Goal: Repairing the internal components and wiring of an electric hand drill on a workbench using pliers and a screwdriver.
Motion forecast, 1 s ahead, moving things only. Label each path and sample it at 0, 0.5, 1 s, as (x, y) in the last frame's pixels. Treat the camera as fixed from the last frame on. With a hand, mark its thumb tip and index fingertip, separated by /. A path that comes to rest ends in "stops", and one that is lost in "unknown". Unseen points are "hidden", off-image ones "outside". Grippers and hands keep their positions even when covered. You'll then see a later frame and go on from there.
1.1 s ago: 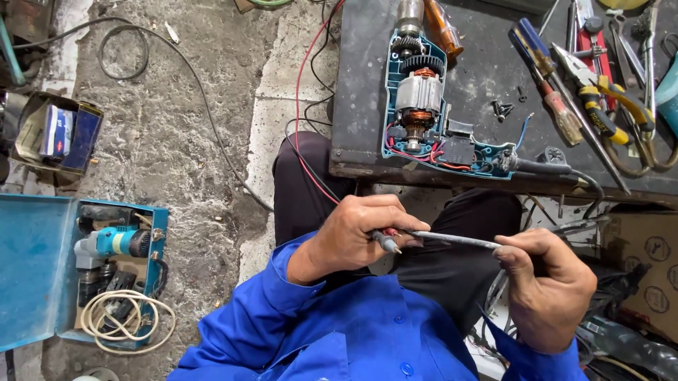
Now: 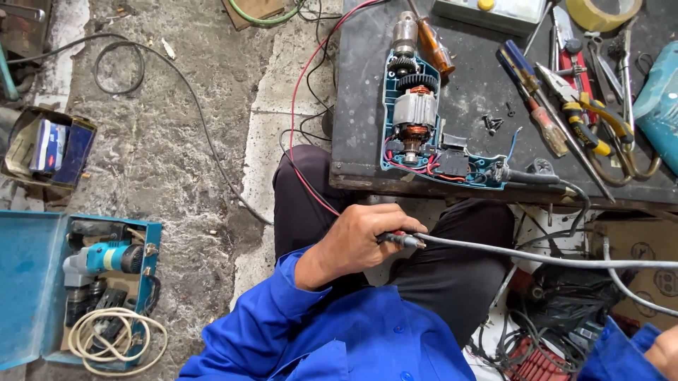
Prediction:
grey power cord: (546, 259) (547, 255) (526, 283)
red and grey multimeter probes: (403, 239) (400, 234) (427, 243)
left hand: (419, 241)/(423, 231) (412, 234)/(419, 224) (442, 248)/(451, 238)

